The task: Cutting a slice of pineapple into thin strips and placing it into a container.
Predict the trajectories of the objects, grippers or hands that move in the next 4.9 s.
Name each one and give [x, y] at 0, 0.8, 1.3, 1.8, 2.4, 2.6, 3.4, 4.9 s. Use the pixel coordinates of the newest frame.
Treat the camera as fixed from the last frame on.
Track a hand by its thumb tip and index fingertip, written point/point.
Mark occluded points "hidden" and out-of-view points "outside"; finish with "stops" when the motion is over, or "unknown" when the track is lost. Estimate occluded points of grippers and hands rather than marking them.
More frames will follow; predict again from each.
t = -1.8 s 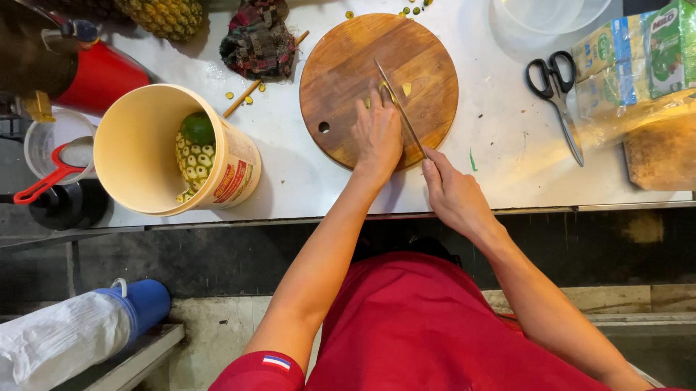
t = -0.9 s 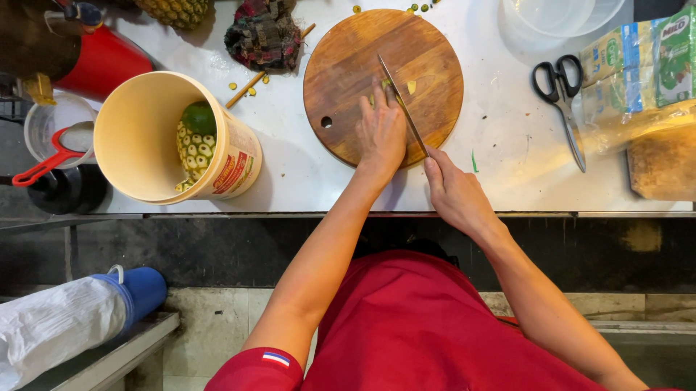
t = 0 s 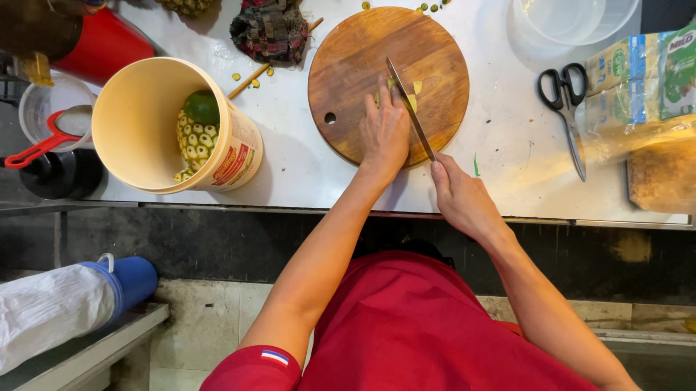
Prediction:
pineapple slice: [395, 100] [394, 100] [398, 109] stops

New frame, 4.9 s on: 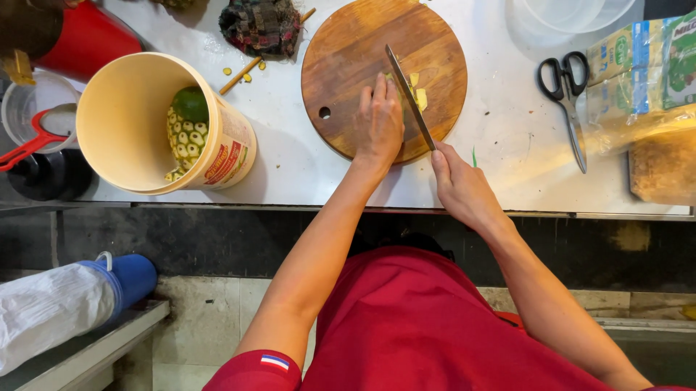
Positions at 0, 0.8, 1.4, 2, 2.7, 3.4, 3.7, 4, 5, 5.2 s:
kitchen knife: [414, 106] [417, 103] [411, 113] [411, 107] [406, 104] [410, 113] [407, 113] [401, 105] [400, 105] [413, 112]
left hand: [394, 119]/[390, 83] [395, 120]/[389, 83] [395, 117]/[391, 95] [392, 116]/[389, 87] [389, 112]/[388, 86] [392, 117]/[386, 87] [391, 118]/[388, 100] [389, 117]/[387, 91] [387, 110]/[386, 91] [385, 107]/[383, 89]
right hand: [437, 154]/[433, 143] [437, 150]/[434, 140] [435, 161]/[430, 148] [433, 155]/[428, 143] [431, 148]/[425, 141] [437, 162]/[434, 147] [434, 163]/[430, 149] [424, 149]/[418, 140] [422, 150]/[417, 140] [437, 158]/[434, 148]

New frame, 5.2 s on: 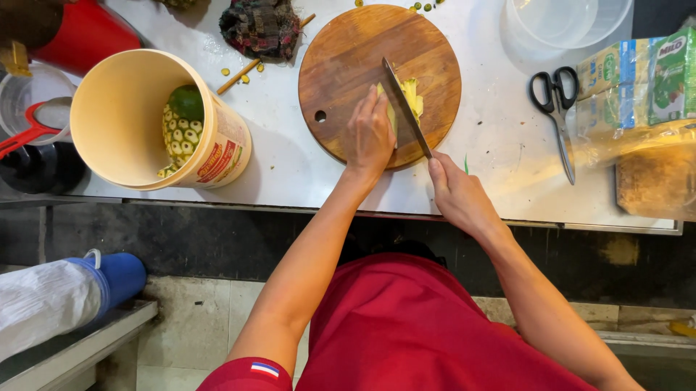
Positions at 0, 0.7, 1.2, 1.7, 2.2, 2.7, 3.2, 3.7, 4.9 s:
kitchen knife: [411, 116] [398, 111] [400, 115] [396, 111] [398, 115] [396, 110] [397, 114] [395, 111] [406, 125]
right hand: [434, 162]/[431, 153] [420, 156]/[415, 151] [426, 164]/[422, 153] [419, 154]/[417, 156] [425, 163]/[421, 150] [419, 153]/[414, 148] [424, 159]/[419, 149] [421, 154]/[415, 149] [428, 174]/[426, 161]

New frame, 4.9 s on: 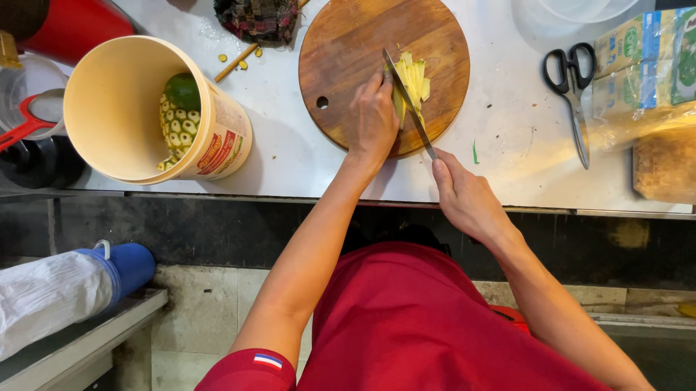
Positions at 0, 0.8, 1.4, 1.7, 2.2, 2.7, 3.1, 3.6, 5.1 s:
kitchen knife: [413, 113] [404, 99] [411, 103] [406, 100] [408, 98] [403, 98] [402, 92] [402, 96] [399, 96]
left hand: [388, 97]/[390, 74] [393, 96]/[390, 77] [389, 99]/[388, 77] [394, 97]/[389, 89] [387, 99]/[387, 78] [386, 98]/[389, 94] [388, 101]/[390, 81] [384, 100]/[388, 95] [386, 102]/[385, 83]
right hand: [436, 164]/[434, 150] [428, 151]/[425, 136] [434, 154]/[431, 142] [431, 151]/[426, 139] [433, 146]/[428, 135] [429, 147]/[424, 136] [429, 139]/[425, 130] [428, 147]/[423, 135] [426, 142]/[421, 131]

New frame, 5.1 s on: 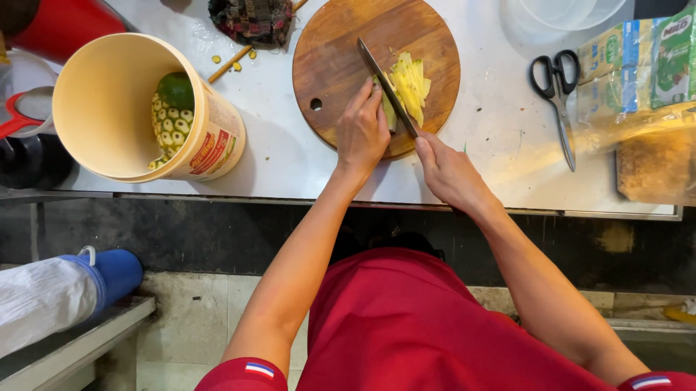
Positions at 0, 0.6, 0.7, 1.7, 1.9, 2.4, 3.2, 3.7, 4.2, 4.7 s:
kitchen knife: [394, 98] [395, 102] [401, 109] [400, 116] [389, 97] [390, 100] [400, 100] [395, 107] [397, 99] [394, 112]
right hand: [421, 142]/[415, 132] [423, 150]/[418, 141] [428, 158]/[422, 148] [429, 163]/[423, 153] [416, 142]/[410, 135] [418, 147]/[413, 136] [424, 145]/[420, 136] [423, 154]/[418, 148] [423, 145]/[419, 137] [424, 159]/[419, 148]

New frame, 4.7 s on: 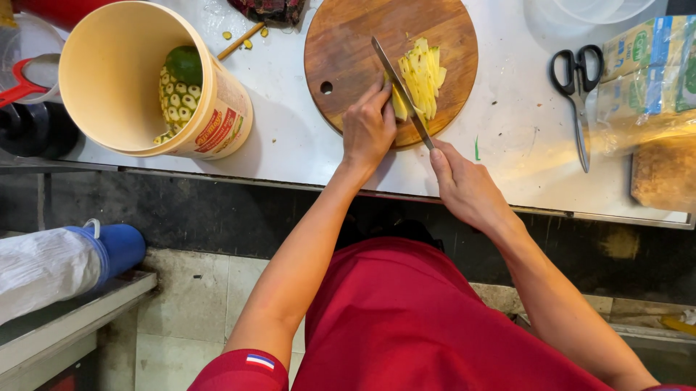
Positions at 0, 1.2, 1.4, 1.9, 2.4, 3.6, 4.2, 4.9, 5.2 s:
kitchen knife: [408, 102] [401, 93] [398, 92] [421, 86] [404, 82] [403, 84] [406, 92] [411, 101] [412, 91]
pineapple slice: [398, 100] [396, 98] [395, 97] [393, 89] stops
pile of thin pineapple strips: [422, 77] [422, 77] [422, 77] [434, 71] [435, 61] stops
left hand: [387, 100]/[390, 82] [389, 98]/[390, 82] [387, 98]/[388, 80] [387, 84]/[388, 68] stops
right hand: [436, 153]/[430, 141] [425, 139]/[422, 140] [423, 139]/[420, 127] [444, 131]/[436, 132] [429, 134]/[425, 122] [428, 136]/[425, 126] [428, 142]/[425, 143] [434, 151]/[431, 141] [434, 142]/[432, 131]

